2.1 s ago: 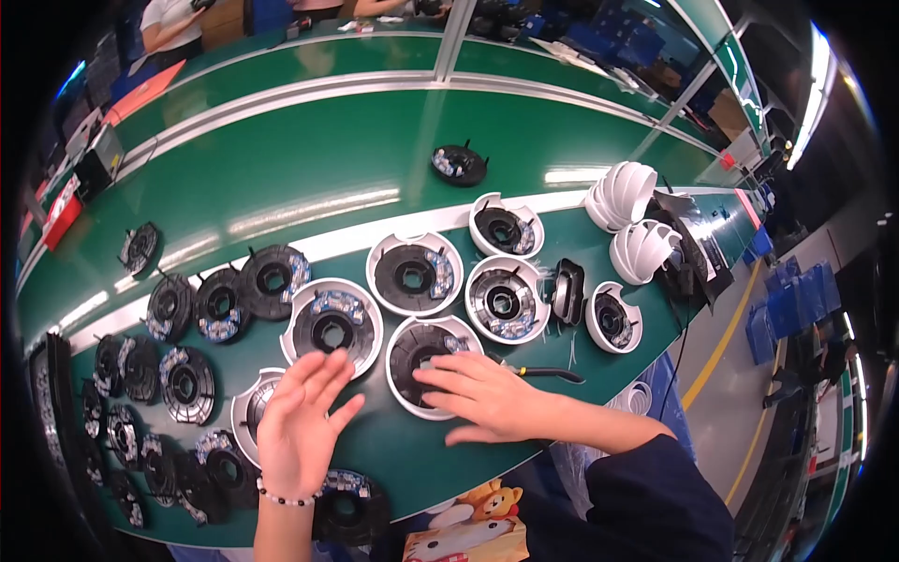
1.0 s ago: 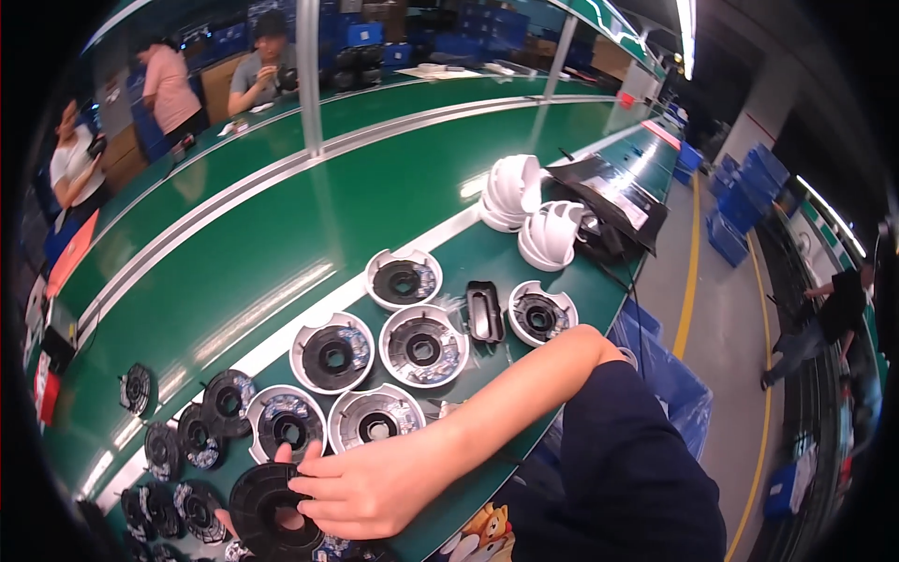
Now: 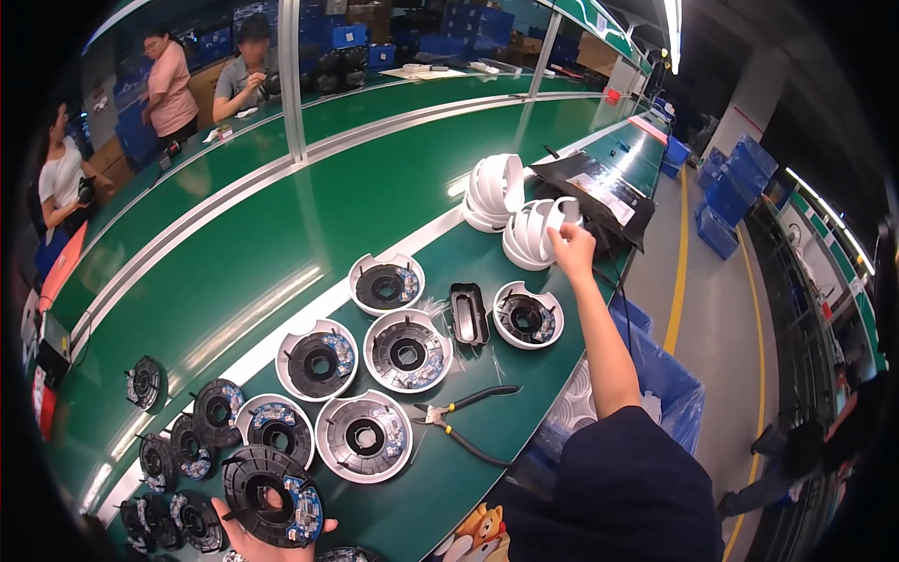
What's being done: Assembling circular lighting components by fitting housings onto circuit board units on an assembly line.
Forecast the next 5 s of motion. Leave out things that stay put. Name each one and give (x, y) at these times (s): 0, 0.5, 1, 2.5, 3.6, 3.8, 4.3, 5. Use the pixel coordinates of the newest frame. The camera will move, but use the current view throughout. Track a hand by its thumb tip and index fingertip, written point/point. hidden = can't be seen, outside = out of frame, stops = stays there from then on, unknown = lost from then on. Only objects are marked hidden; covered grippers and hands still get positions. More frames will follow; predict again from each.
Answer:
black disc with blue circuit board: (271, 496) (273, 495) (272, 496) (240, 515) (219, 535) (220, 539) (230, 531) (236, 527)
white ring housing: (563, 225) (577, 321) (584, 310) (278, 495) (278, 508) (281, 512) (282, 509) (292, 507)
left hand: (214, 505)/(243, 470) (243, 517)/(254, 465) (245, 520)/(245, 470) (222, 505)/(251, 463) (223, 523)/(251, 466) (221, 520)/(251, 469) (230, 514)/(254, 467) (257, 520)/(270, 473)
right hand: (551, 228)/(557, 227) (566, 306)/(576, 310) (573, 306)/(597, 281) (316, 552)/(257, 434) (327, 549)/(236, 469) (331, 552)/(233, 475) (321, 549)/(240, 466) (331, 547)/(243, 458)

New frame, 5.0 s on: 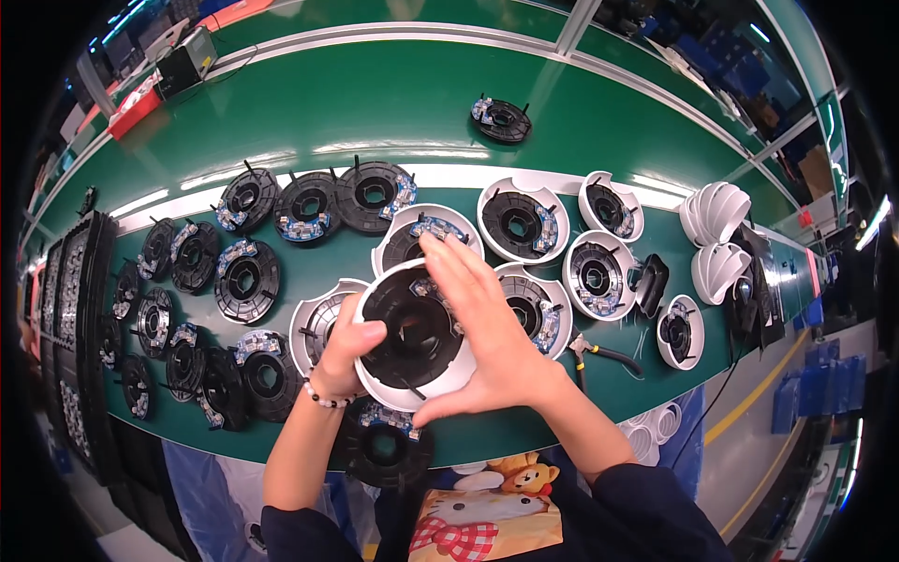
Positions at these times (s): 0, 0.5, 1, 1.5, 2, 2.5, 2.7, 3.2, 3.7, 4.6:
black disc with blue circuit board: (413, 329) (439, 346) (442, 353) (417, 306) (387, 293) (339, 259) (352, 264) (391, 270) (420, 282) (419, 291)
white ring housing: (417, 337) (459, 338) (467, 349) (421, 315) (388, 300) (335, 265) (346, 270) (397, 273) (426, 289) (424, 298)
black disc with blue circuit board: (501, 121) (501, 121) (501, 121) (545, 122) (549, 99) (523, 423) (492, 425) (472, 407) stops
left hand: (373, 327)/(417, 286) (442, 357)/(418, 300) (437, 376)/(420, 320) (327, 269)/(368, 261) (292, 265)/(341, 247) (260, 254)/(306, 226) (273, 258)/(322, 234) (326, 270)/(350, 243) (360, 295)/(369, 250) (342, 281)/(371, 248)
right hand: (422, 404)/(436, 252) (464, 354)/(501, 289) (464, 372)/(495, 312) (548, 143)/(556, 121) (554, 127)/(561, 116) (579, 448)/(555, 432) (545, 450)/(522, 435) (505, 438)/(504, 403) (483, 333)/(468, 317) (481, 351)/(465, 325)

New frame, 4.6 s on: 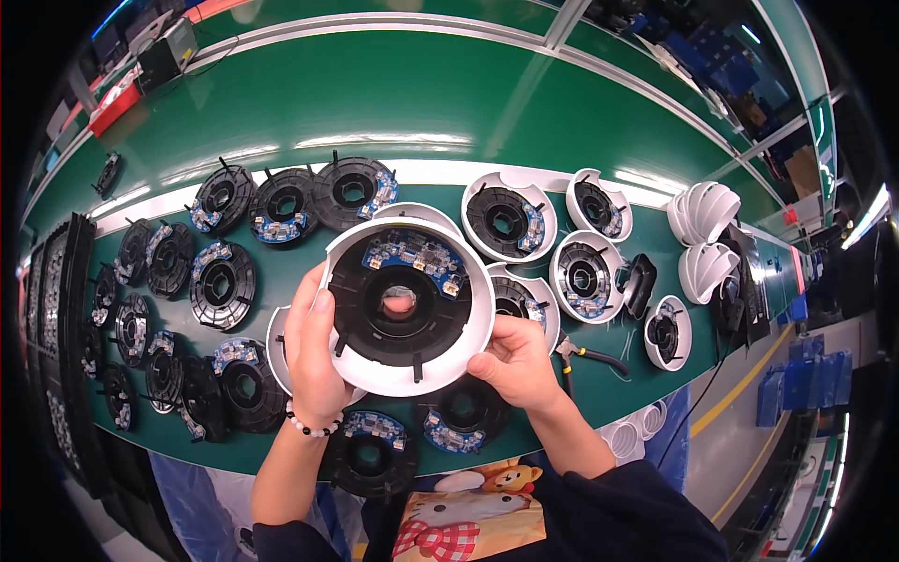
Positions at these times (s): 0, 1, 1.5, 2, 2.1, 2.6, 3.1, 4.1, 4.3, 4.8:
black disc with blue circuit board: (400, 299) (432, 327) (435, 327) (453, 265) (403, 271) (245, 534) (328, 504) (297, 514) stops
white ring housing: (406, 306) (437, 334) (440, 333) (463, 263) (410, 268) (245, 533) (328, 504) (297, 514) stops
left hand: (319, 290)/(349, 253) (362, 292)/(388, 277) (372, 294)/(394, 273) (338, 279)/(361, 239) (270, 319)/(295, 271) (232, 549)/(228, 538) (311, 512)/(309, 506) (238, 502)/(227, 497) (210, 509)/(197, 498) (255, 538)/(250, 536)
right hand: (466, 361)/(449, 333) (484, 347)/(479, 290) (491, 348)/(484, 292) (563, 321)/(544, 275) (571, 316)/(544, 271) (541, 316)/(515, 282) (547, 361)/(525, 302) (508, 429)/(505, 389) (508, 435)/(507, 408) (428, 535)/(420, 519)

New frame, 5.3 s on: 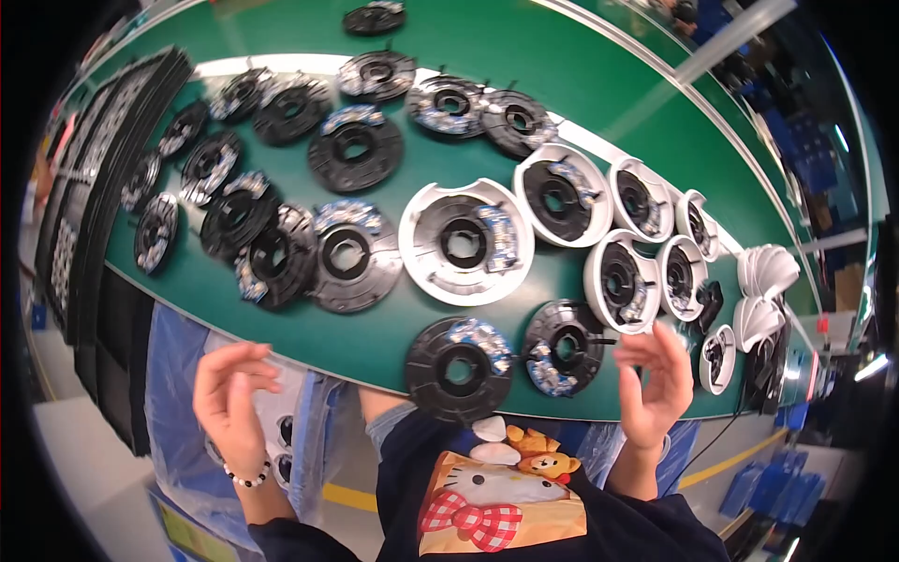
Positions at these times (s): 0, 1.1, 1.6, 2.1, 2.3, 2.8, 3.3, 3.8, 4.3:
white housing with black disc inside: (465, 242) (446, 216) (173, 438) (247, 425) (265, 402) (256, 420) stops
black disc with blue circuit board: (459, 368) (459, 368) (463, 356) (481, 286) stops
black disc with blue circuit board: (375, 18) (375, 18) (375, 18) (375, 18) (375, 18) (375, 18) (375, 18) (520, 65) (534, 78)
left hand: (246, 375)/(248, 348) (381, 174)/(384, 164) (174, 456)/(174, 447) (251, 444)/(253, 444) (270, 422)/(273, 425) (250, 403)/(247, 407) (74, 351)/(57, 352) (508, 44)/(482, 25) (513, 63)/(497, 53)
right hand: (615, 373)/(644, 332) (630, 391)/(644, 368) (477, 426)/(448, 392) (448, 334)/(433, 279) (499, 331)/(496, 274) (548, 349)/(556, 308) (619, 340)/(634, 316) (584, 395)/(591, 383) (589, 404)/(595, 397)

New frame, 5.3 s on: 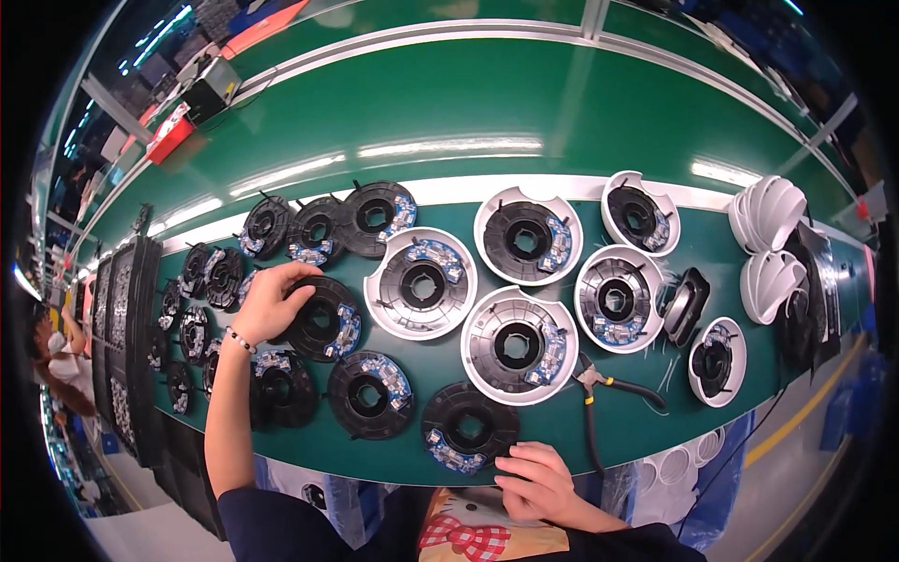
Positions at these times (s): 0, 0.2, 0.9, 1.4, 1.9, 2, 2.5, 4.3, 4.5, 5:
white housing with black disc inside: (421, 284) (421, 284) (434, 284) (388, 297) (188, 445) (186, 485) (292, 498) (282, 495) stops
white housing with black disc inside: (518, 346) (518, 346) (518, 346) (518, 346) (523, 330) (535, 332) hidden (296, 534) (287, 484) (353, 457)
left hand: (310, 290)/(315, 276) (322, 276)/(325, 260) (408, 278)/(393, 243) (345, 264)/(342, 267) (168, 435)/(176, 426) (178, 485)/(182, 476) (304, 504)/(308, 500) (323, 523)/(319, 504) (296, 486)/(287, 480) (355, 459)/(345, 454)
right hand: (505, 480)/(498, 475) (505, 479)/(498, 474) (517, 474)/(510, 474) (552, 429)/(545, 416) (567, 368)/(530, 337) (580, 369)/(540, 337) (477, 377)/(462, 355) (363, 550)/(340, 549) (387, 521)/(355, 517) (391, 491)/(371, 483)

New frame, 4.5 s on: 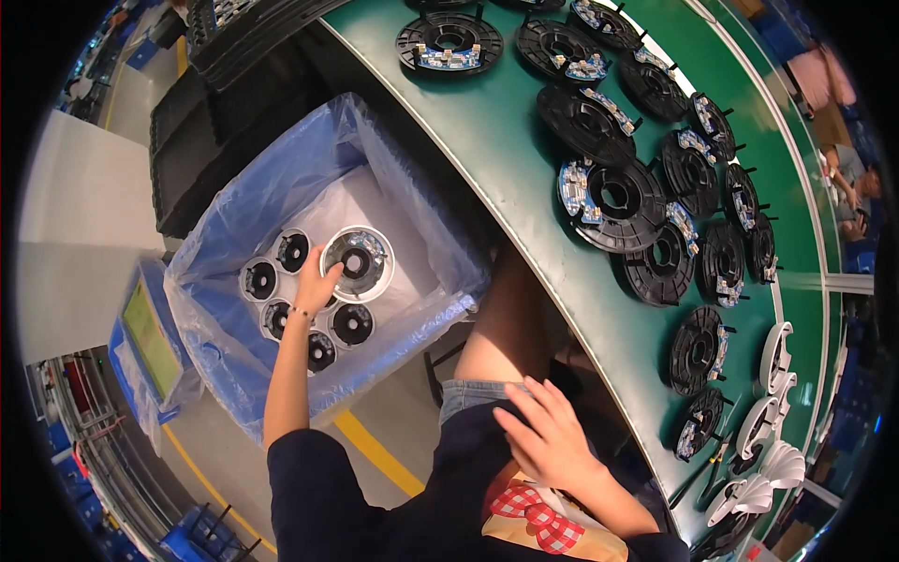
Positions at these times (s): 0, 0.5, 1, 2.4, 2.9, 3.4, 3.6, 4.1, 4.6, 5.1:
white housing with black disc inside: (357, 264) (405, 288) (402, 290) hidden (406, 284) (406, 284) (406, 284) (406, 284) (407, 292) (389, 293)
white housing with black disc inside: (777, 357) (777, 357) (777, 357) (773, 348) (401, 157) (359, 246) (362, 254) (358, 242) stops
white housing with black disc inside: (759, 426) (759, 426) (759, 426) (745, 418) (783, 461) (616, 443) (613, 419) (620, 427) (617, 436) (616, 433)
left hand: (342, 268)/(336, 250) (389, 287)/(384, 272) (385, 289)/(368, 267) (772, 318)/(770, 313) (354, 158)/(376, 125) (348, 256)/(347, 253) (355, 263)/(353, 261) (376, 270)/(359, 252) (388, 286)/(390, 277) (363, 286)/(360, 278)
right hand: (519, 438)/(502, 413) (549, 410)/(546, 388) (551, 430)/(552, 407) (740, 439)/(756, 455) (771, 483)/(775, 473) (642, 454)/(664, 405) (633, 436)/(660, 388) (636, 437)/(667, 391) stops

